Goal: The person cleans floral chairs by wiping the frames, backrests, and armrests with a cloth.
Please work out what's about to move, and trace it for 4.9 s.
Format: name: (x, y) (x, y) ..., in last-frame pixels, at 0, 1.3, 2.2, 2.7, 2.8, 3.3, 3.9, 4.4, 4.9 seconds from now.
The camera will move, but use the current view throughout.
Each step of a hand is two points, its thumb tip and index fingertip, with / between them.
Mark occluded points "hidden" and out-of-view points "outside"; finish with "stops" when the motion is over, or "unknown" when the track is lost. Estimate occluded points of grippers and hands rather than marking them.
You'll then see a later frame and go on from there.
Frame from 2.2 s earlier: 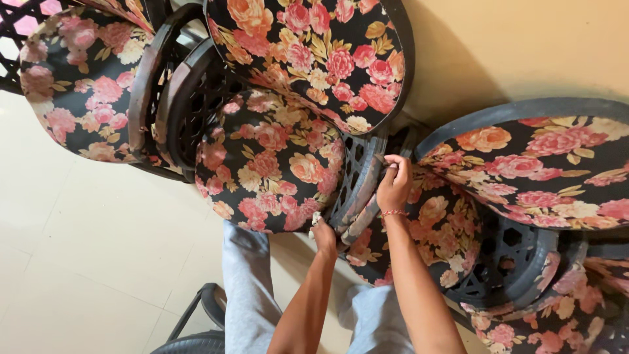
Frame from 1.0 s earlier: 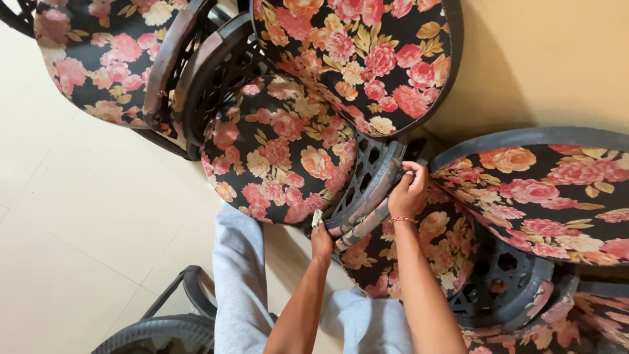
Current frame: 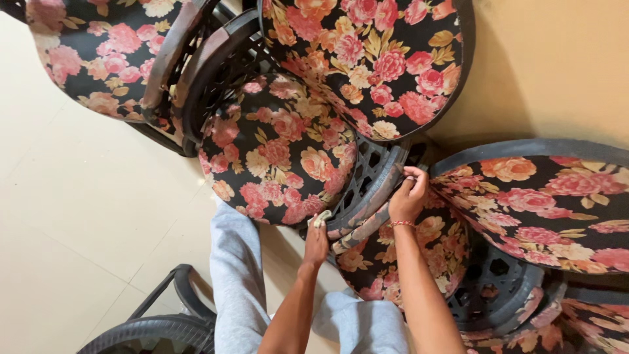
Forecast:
small pale yellow cloth: (321, 218) (328, 221) (316, 226) (348, 226) (339, 229) (349, 208) (350, 222) (377, 194) (360, 211)
left hand: (322, 222)/(324, 214) (334, 229)/(332, 217) (322, 222)/(324, 225) (359, 232)/(346, 213) (347, 233)/(338, 215) (353, 207)/(350, 203) (355, 225)/(350, 210) (383, 193)/(378, 177) (365, 211)/(361, 196)

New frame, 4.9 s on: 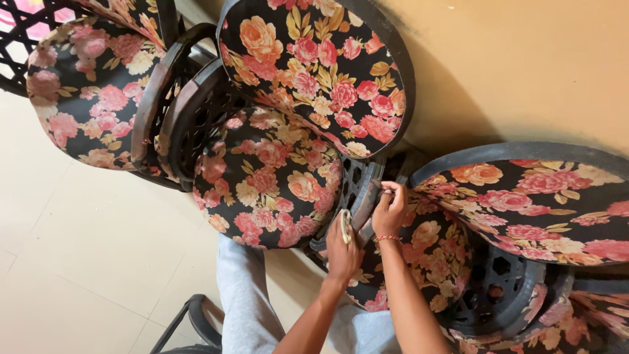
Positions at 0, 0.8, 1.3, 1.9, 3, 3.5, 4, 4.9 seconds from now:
small pale yellow cloth: (345, 225) (349, 228) (367, 194) (358, 199) (365, 184) (364, 189) (366, 191) (353, 210)
left hand: (349, 225)/(345, 211) (354, 235)/(349, 214) (369, 197)/(362, 177) (362, 202)/(356, 189) (367, 193)/(365, 176) (361, 207)/(378, 187) (370, 213)/(381, 190) (353, 230)/(369, 210)
right hand: (389, 189)/(385, 185) (389, 191)/(385, 187) (387, 191)/(384, 186) (391, 192)/(385, 187) (389, 191)/(385, 187) (387, 194)/(384, 190) (401, 202)/(392, 186) (397, 198)/(392, 183)

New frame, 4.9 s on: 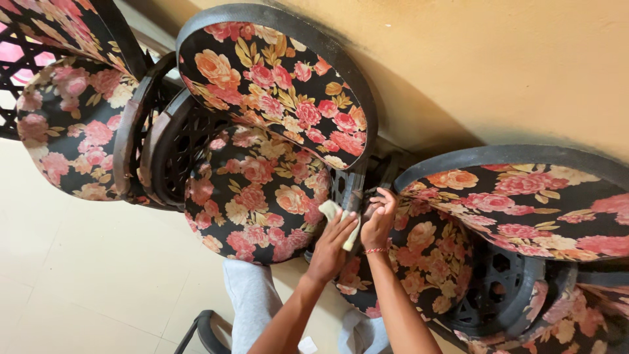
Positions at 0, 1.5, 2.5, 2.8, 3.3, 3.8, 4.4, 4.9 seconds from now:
small pale yellow cloth: (340, 221) (332, 228) (342, 211) (351, 194) (347, 201) (339, 226) (347, 219) (348, 205)
left hand: (342, 241)/(355, 220) (330, 237)/(333, 222) (342, 234)/(358, 219) (356, 211)/(366, 191) (349, 221)/(364, 206) (339, 250)/(355, 227) (350, 238)/(361, 211) (346, 217)/(340, 191)

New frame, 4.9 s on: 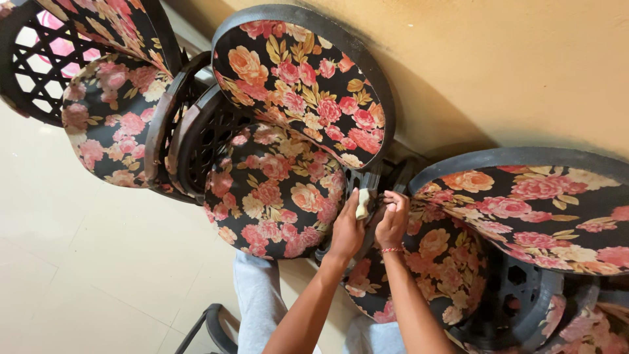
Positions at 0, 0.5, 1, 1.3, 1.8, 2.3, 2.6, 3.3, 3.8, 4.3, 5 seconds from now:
small pale yellow cloth: (363, 204) (347, 208) (362, 208) (350, 228) (359, 203) (365, 203) (362, 213) (350, 231) (371, 200) (355, 223) (321, 256)
left hand: (360, 215)/(355, 189) (353, 202)/(351, 202) (362, 218)/(362, 193) (349, 238)/(351, 213) (362, 205)/(358, 188) (369, 209)/(366, 186) (364, 223)/(363, 197) (354, 237)/(353, 215) (372, 204)/(366, 180) (359, 245)/(371, 221) (326, 257)/(325, 243)

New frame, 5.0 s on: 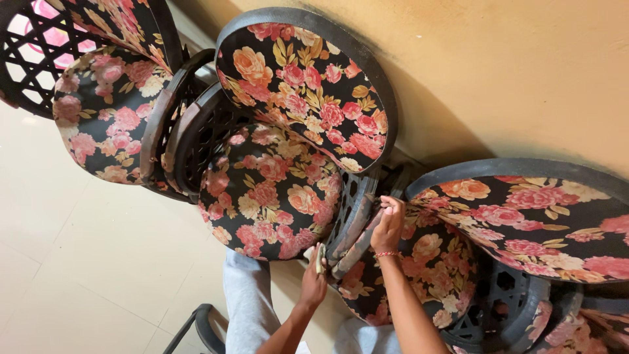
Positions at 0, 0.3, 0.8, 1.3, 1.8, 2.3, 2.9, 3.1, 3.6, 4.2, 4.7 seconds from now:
small pale yellow cloth: (317, 257) (328, 246) (358, 218) (328, 255) (321, 253) (357, 203) (362, 201) (359, 208) (345, 236) (296, 250) (265, 196)
left hand: (322, 258)/(321, 244) (332, 242)/(335, 235) (367, 222)/(365, 198) (334, 258)/(331, 239) (325, 247)/(318, 245) (361, 204)/(351, 190) (371, 210)/(372, 187) (364, 226)/(373, 203) (354, 261)/(358, 227) (296, 247)/(298, 247) (254, 204)/(257, 197)
right hand: (389, 206)/(384, 198) (389, 206)/(383, 198) (387, 204)/(383, 197) (388, 204)/(383, 196) (388, 204)/(382, 196) (387, 204)/(382, 197) (386, 203)/(382, 197) (387, 203)/(381, 196) (388, 204)/(381, 197) (344, 223)/(348, 214) (259, 209)/(259, 206)

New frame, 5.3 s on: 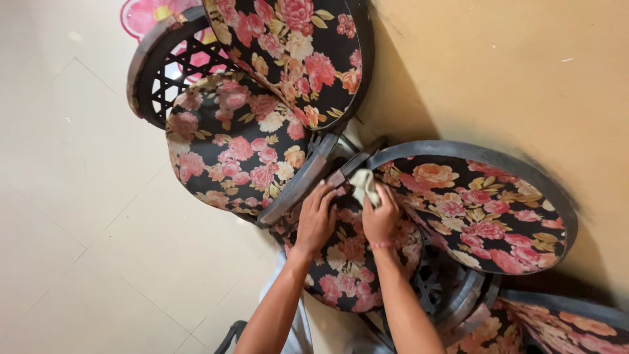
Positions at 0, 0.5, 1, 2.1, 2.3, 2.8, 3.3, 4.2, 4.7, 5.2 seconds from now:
small pale yellow cloth: (364, 186) (348, 172) (345, 165) (351, 190) (357, 204) (356, 183) (363, 176) (352, 184) (340, 177) (338, 187)
left hand: (334, 206)/(334, 190) (332, 196)/(336, 180) (334, 198)/(335, 181) (333, 198)/(331, 182) (334, 197)/(334, 183) (335, 199)/(334, 183) (332, 199)/(335, 183) (332, 201)/(334, 183) (328, 219)/(323, 192) (323, 226)/(311, 201)
right hand: (367, 192)/(372, 184) (352, 183)/(344, 165) (341, 176)/(342, 158) (347, 200)/(341, 183) (356, 210)/(356, 201) (350, 189)/(353, 183) (353, 173)/(358, 167) (347, 187)/(345, 187) (351, 185)/(347, 167) (333, 197)/(329, 185)

